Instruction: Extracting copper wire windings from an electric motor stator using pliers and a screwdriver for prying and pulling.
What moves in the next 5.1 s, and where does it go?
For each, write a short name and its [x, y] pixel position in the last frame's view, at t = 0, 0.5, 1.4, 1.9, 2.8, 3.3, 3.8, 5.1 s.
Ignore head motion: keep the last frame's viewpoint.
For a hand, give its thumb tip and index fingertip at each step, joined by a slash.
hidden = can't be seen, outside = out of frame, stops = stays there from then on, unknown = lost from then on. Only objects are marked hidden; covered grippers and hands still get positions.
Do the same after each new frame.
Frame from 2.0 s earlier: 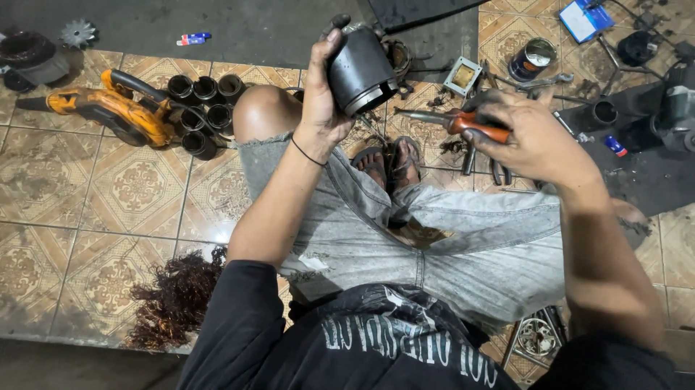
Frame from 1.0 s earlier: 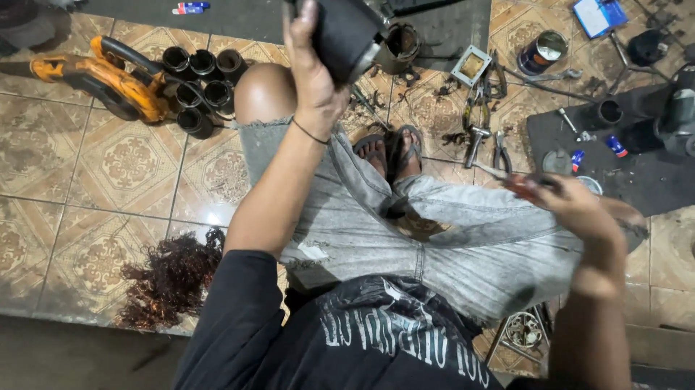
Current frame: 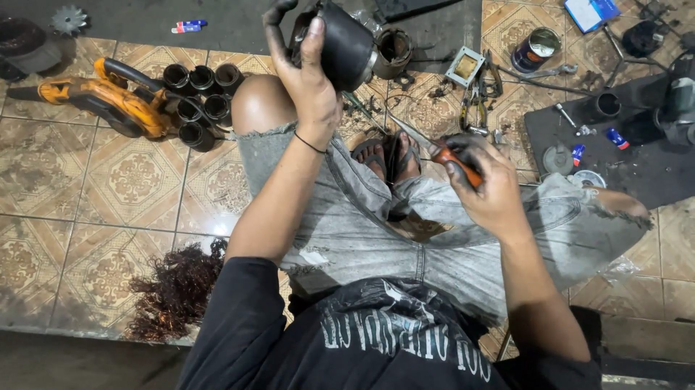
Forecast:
black cylindrical motor stator: [341, 48] [302, 33] [336, 46] [341, 52] [369, 71] [401, 121] [423, 120] [420, 121]
orange-handled long-nose pliers: [440, 153] [526, 153] [386, 134] [383, 138] [397, 132] [492, 209] [453, 167] [492, 181]
left hand: [320, 33]/[289, 3] [254, 23]/outside [299, 31]/[299, 9] [302, 33]/[317, 11] [370, 76]/[334, 12] [431, 146]/[415, 111] [443, 132]/[448, 139] [424, 154]/[432, 74]
right hand: [448, 166]/[449, 152] [545, 162]/[540, 160] [406, 146]/[394, 140] [389, 155]/[378, 145] [415, 137]/[401, 132] [536, 212]/[495, 209] [498, 156]/[483, 162] [526, 192]/[495, 186]

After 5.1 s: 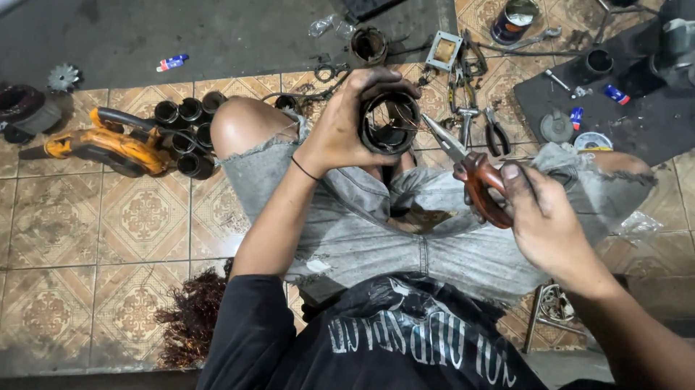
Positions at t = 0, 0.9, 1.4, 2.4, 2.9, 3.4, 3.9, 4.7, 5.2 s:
black cylindrical motor stator: [389, 121] [394, 130] [365, 109] [322, 76] [302, 67] [336, 83] [333, 83] [330, 85] [351, 119]
orange-handled long-nose pliers: [470, 168] [406, 147] [461, 208] [401, 159] [427, 219] [405, 157] [399, 149] [377, 165] [387, 163]
left hand: [401, 152]/[389, 75] [396, 151]/[404, 101] [391, 135]/[346, 46] [281, 57]/[314, 46] [261, 53]/[285, 35] [323, 86]/[270, 30] [320, 84]/[268, 30] [308, 84]/[272, 31] [363, 144]/[297, 46]
right hand: [505, 173]/[475, 173] [417, 161]/[426, 148] [488, 205]/[457, 202] [430, 169]/[406, 170] [454, 226]/[437, 220] [438, 158]/[421, 163] [431, 152]/[415, 159] [399, 174]/[381, 173] [409, 157]/[393, 161]

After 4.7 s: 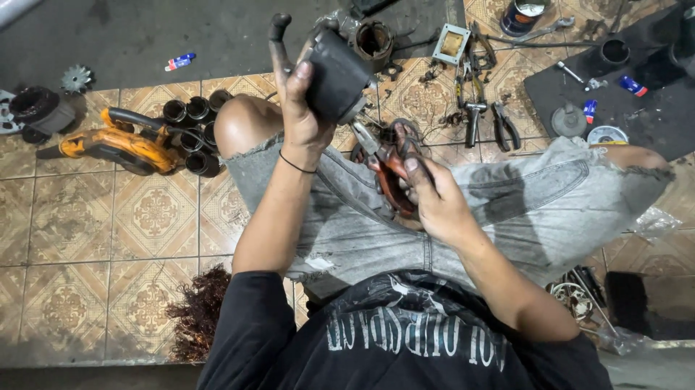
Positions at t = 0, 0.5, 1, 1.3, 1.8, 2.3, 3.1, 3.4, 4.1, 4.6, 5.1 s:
black cylindrical motor stator: [336, 76] [356, 112] [390, 130] [412, 123] [413, 126] [394, 117] [420, 143] [423, 138] [419, 138] [408, 127] [378, 110]
orange-handled long-nose pliers: [384, 158] [396, 155] [514, 202] [464, 177] [433, 146] [435, 148] [482, 196] [457, 185] [465, 171] [441, 157] [426, 184]
left hand: [313, 75]/[275, 21] [368, 137]/[297, 36] [417, 167]/[393, 106] [432, 155]/[435, 109] [433, 147]/[439, 120] [417, 147]/[413, 100] [417, 176]/[444, 112] [424, 165]/[449, 106] [422, 166]/[442, 109] [421, 157]/[427, 101] [409, 137]/[354, 67]
right hand: [407, 167]/[389, 166] [418, 149]/[402, 154] [548, 213]/[527, 212] [512, 173]/[482, 184] [458, 129]/[460, 156] [478, 133]/[466, 158] [529, 195]/[499, 218] [497, 194]/[470, 200] [496, 181]/[482, 201] [482, 161]/[469, 190] [456, 192]/[445, 182]

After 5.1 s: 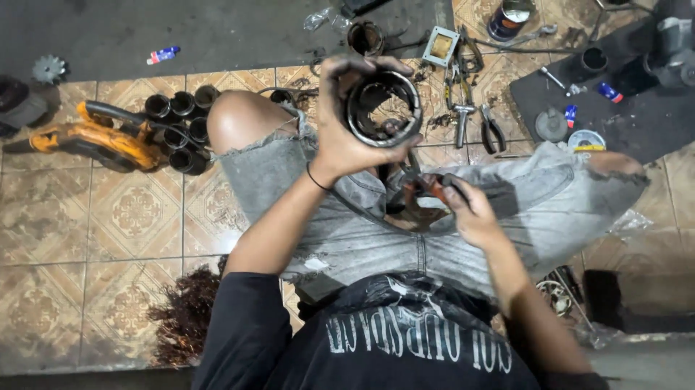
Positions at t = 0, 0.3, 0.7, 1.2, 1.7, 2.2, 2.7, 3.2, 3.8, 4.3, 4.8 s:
black cylindrical motor stator: [383, 108] [374, 110] [390, 149] [415, 128] [424, 130] [420, 128] [417, 128] [412, 138] [426, 160] [428, 162] [434, 156]
orange-handled long-nose pliers: [419, 184] [417, 179] [457, 189] [561, 216] [449, 156] [447, 142] [490, 154] [525, 160] [497, 151] [485, 149] [492, 148]
left hand: [413, 137]/[363, 63] [412, 139]/[345, 70] [428, 195]/[373, 119] [459, 159]/[422, 111] [450, 144]/[439, 131] [446, 154]/[441, 136] [441, 156]/[424, 109] [419, 168]/[419, 94] [416, 199]/[444, 110] [418, 200]/[451, 109] [421, 187]/[456, 113]
right hand: [449, 193]/[438, 183] [447, 183]/[441, 172] [484, 179]/[480, 162] [611, 220]/[577, 212] [482, 141]/[479, 170] [461, 128]/[464, 166] [529, 163]/[520, 169] [574, 185]/[573, 173] [532, 168]/[569, 172] [517, 176]/[554, 159] [481, 184]/[487, 178]

